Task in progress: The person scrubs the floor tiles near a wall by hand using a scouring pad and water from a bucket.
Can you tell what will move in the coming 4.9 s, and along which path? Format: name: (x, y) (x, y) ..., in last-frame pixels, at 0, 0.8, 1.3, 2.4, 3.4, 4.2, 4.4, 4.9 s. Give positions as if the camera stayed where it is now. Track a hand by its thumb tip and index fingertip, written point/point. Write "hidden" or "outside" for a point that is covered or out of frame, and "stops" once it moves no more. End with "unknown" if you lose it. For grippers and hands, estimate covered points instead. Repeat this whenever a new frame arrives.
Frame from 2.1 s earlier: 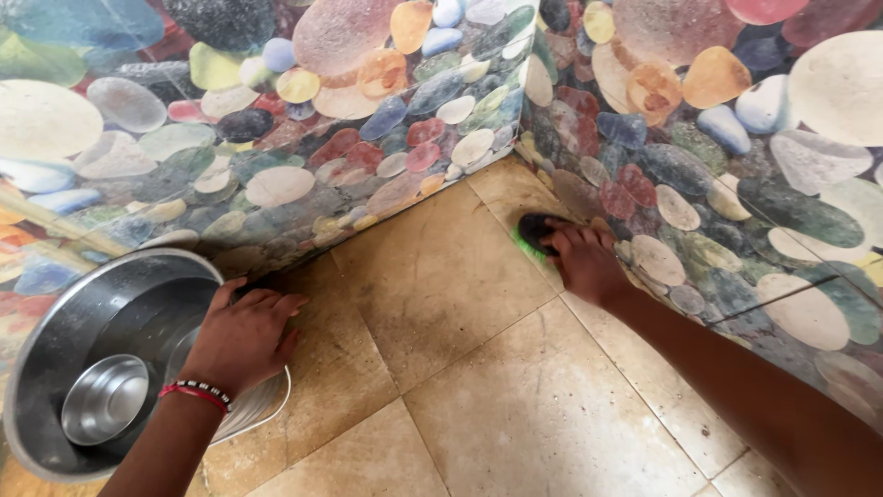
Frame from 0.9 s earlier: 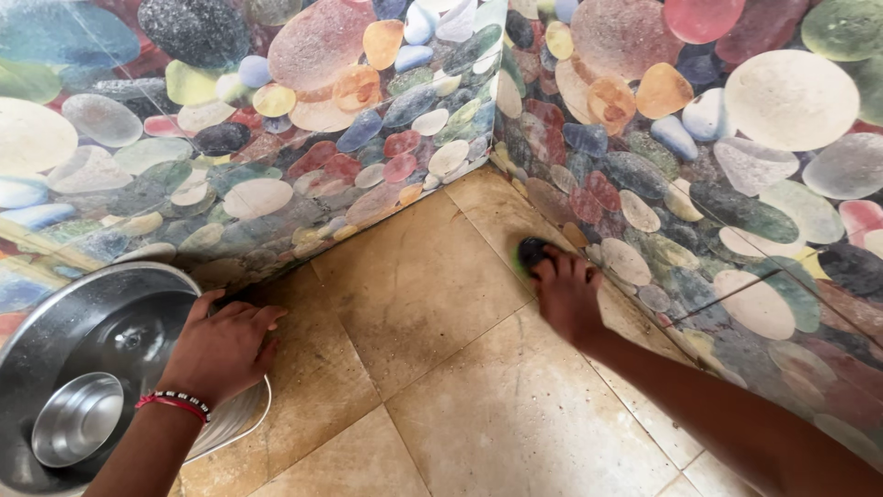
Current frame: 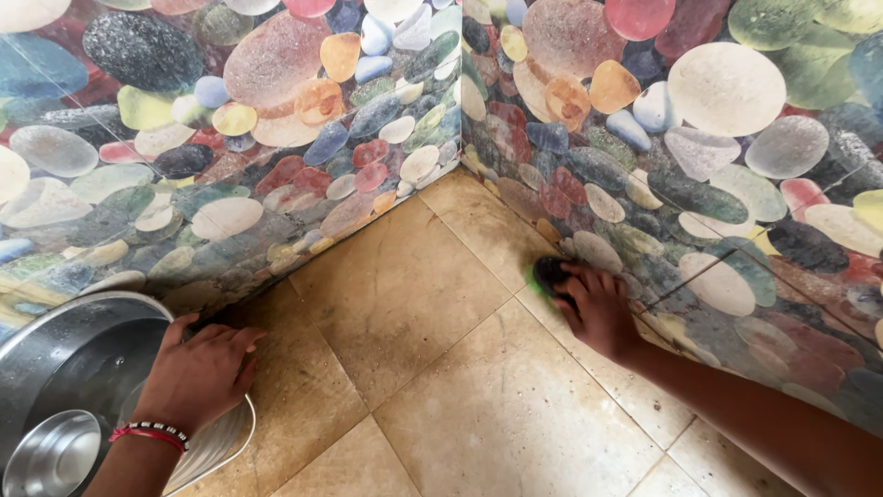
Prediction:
black scrub brush with green bristles: (549, 277) (543, 253) (561, 263) (486, 243) (439, 200) (463, 257) (478, 223) (494, 234)
left hand: (250, 365)/(258, 332) (253, 365)/(260, 331) (256, 363)/(262, 330) (264, 362)/(268, 333) (266, 365)/(272, 337) (266, 365)/(269, 337) (265, 365)/(270, 336) (272, 362)/(267, 336)
right hand: (553, 305)/(558, 292) (542, 282)/(545, 266) (558, 296)/(559, 274) (498, 271)/(487, 250) (444, 228)/(439, 206) (481, 281)/(470, 263) (489, 246)/(482, 229) (508, 258)/(500, 242)

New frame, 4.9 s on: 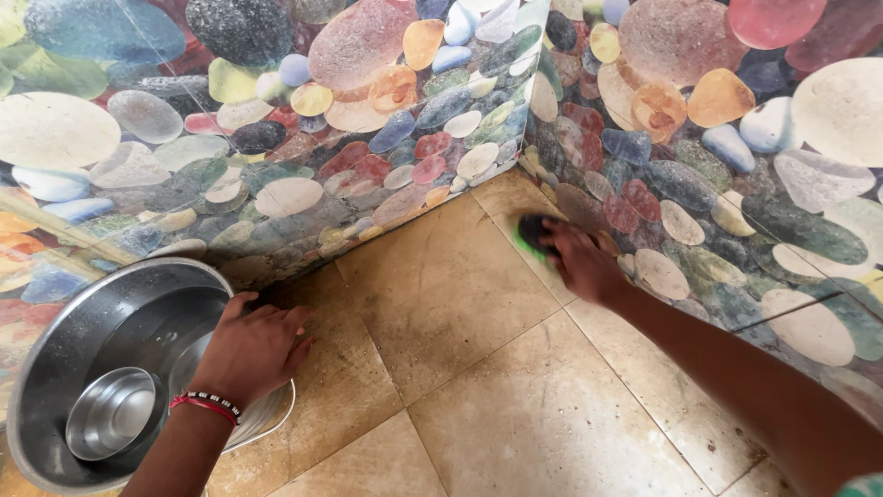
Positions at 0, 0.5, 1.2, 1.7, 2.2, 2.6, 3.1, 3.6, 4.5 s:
black scrub brush with green bristles: (538, 235) (541, 241) (536, 207) (539, 209) (507, 240) (481, 197) (497, 207) (531, 227) (563, 240)
right hand: (551, 261)/(543, 244) (553, 265)/(546, 249) (545, 231)/(542, 212) (533, 235)/(536, 212) (513, 272)/(508, 248) (486, 229)/(484, 205) (506, 233)/(500, 213) (538, 257)/(536, 237) (561, 267)/(566, 247)

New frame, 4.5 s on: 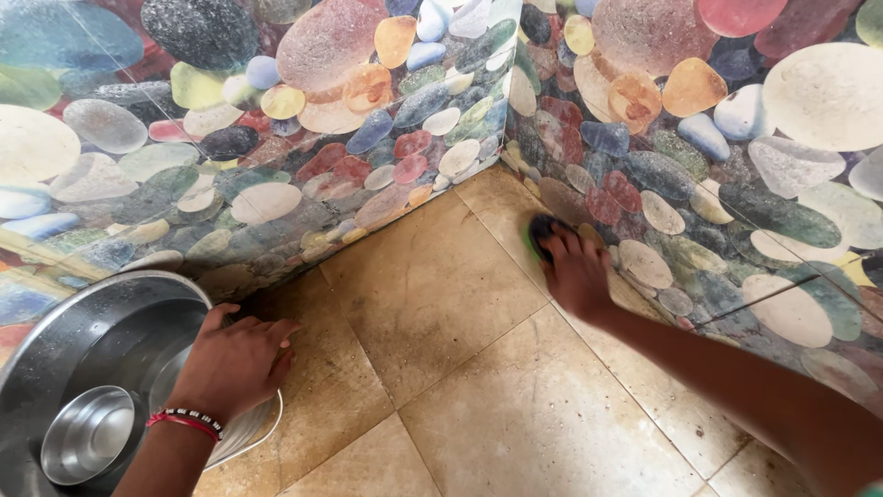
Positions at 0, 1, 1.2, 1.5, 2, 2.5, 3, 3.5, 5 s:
black scrub brush with green bristles: (545, 237) (537, 265) (550, 241) (567, 247) (554, 168) (547, 132) (566, 146) (591, 215) (588, 207)
right hand: (544, 265)/(548, 245) (543, 299)/(537, 275) (551, 272)/(547, 249) (584, 279)/(566, 264) (551, 202)/(548, 182) (547, 168)/(541, 145) (556, 194)/(556, 165) (592, 250)/(590, 239) (584, 233)/(571, 218)

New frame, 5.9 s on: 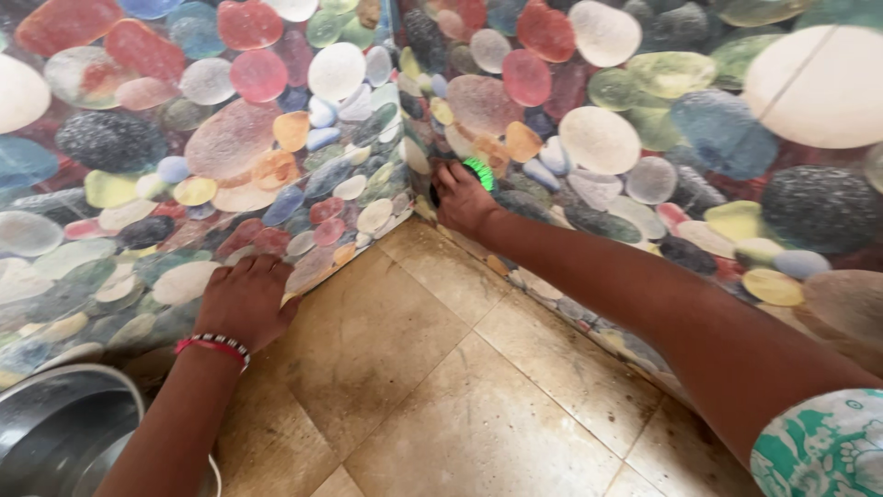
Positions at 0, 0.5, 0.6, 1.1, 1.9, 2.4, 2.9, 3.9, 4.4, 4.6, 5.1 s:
black scrub brush with green bristles: (464, 179) (501, 199) (517, 219) (460, 184) (407, 198) (422, 189) (464, 207) (448, 193) (461, 187) (428, 146) (443, 160)
left hand: (294, 304)/(285, 270) (376, 255)/(370, 215) (376, 256)/(371, 216) (357, 301)/(348, 265) (287, 317)/(281, 285) (277, 326)/(273, 296) (283, 330)/(273, 305) (281, 353)/(276, 328) (231, 362)/(238, 337) (248, 354)/(250, 325) (245, 357)/(247, 330)
right hand: (454, 216)/(454, 202) (498, 241)/(491, 227) (509, 260)/(502, 244) (457, 225)/(455, 204) (432, 227)/(404, 208) (421, 222)/(417, 205) (474, 241)/(468, 228) (455, 227)/(438, 199) (463, 222)/(448, 194) (424, 182)/(407, 153) (444, 192)/(426, 168)

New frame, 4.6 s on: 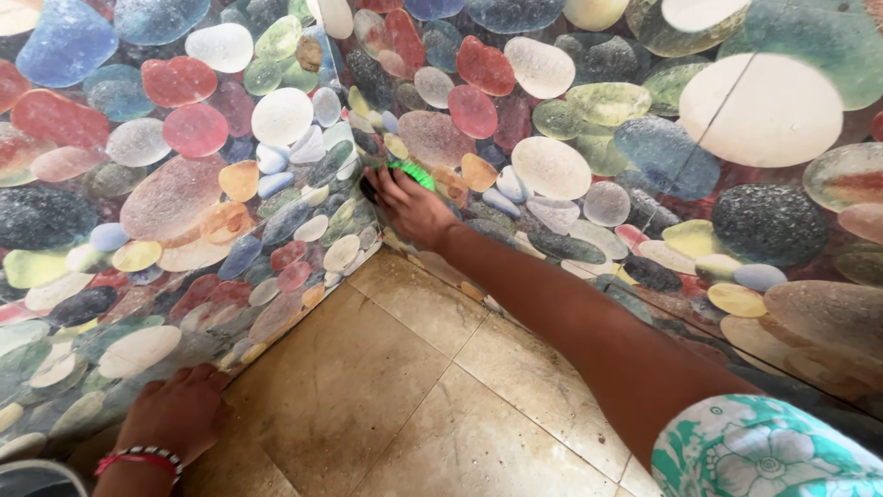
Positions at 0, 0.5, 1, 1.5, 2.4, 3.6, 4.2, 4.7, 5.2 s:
black scrub brush with green bristles: (399, 181) (415, 193) (411, 198) (415, 202) (405, 186) (384, 287) (416, 295) (443, 323) (439, 286)
left hand: (222, 414)/(223, 381) (219, 419)/(221, 388) (200, 450)/(200, 424) (206, 442)/(203, 412) (233, 341)/(215, 280) (209, 433)/(197, 389) (208, 432)/(206, 393) stops
right hand: (398, 217)/(378, 189) (418, 225)/(399, 202) (412, 229)/(392, 206) (417, 231)/(393, 210) (403, 218)/(372, 189) (399, 310)/(382, 283) (433, 319)/(419, 293) (464, 350)/(443, 327) (447, 314)/(437, 291)

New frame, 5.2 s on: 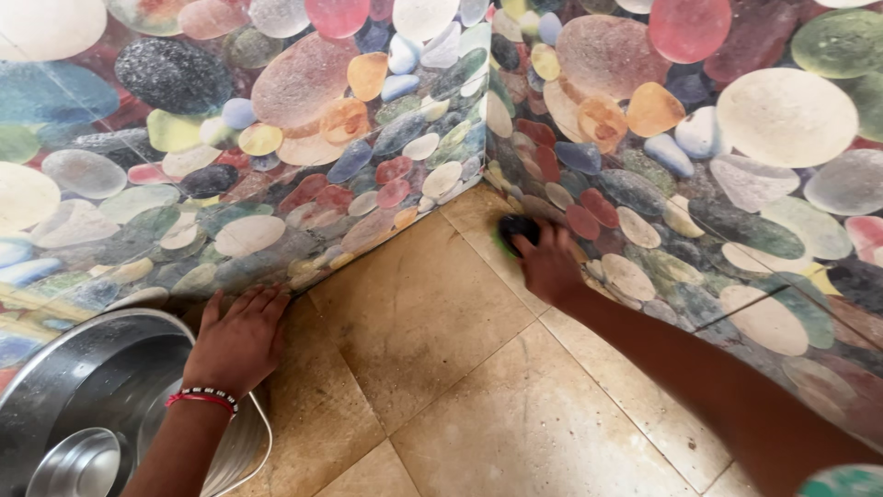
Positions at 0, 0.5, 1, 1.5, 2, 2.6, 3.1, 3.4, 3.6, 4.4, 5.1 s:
black scrub brush with green bristles: (519, 235) (564, 285) (447, 313) (471, 308) (522, 256) (485, 224) (362, 289) (391, 263) (370, 317) (483, 274) (431, 345)
left hand: (276, 330)/(280, 293) (274, 331)/(278, 297) (274, 330)/(279, 292) (277, 333)/(281, 298) (280, 333)/(283, 300) (286, 326)/(291, 299) (286, 329)/(288, 301) (286, 330)/(288, 302) (283, 331)/(287, 301) (268, 330)/(266, 296) (266, 332)/(258, 302)
right hand: (521, 265)/(515, 239) (569, 317)/(566, 290) (463, 346)/(448, 322) (483, 334)/(474, 316) (514, 285)/(517, 262) (485, 247)/(484, 226) (382, 319)/(365, 297) (400, 297)/(394, 276) (395, 343)/(378, 322) (494, 303)/(489, 276) (450, 367)/(432, 331)

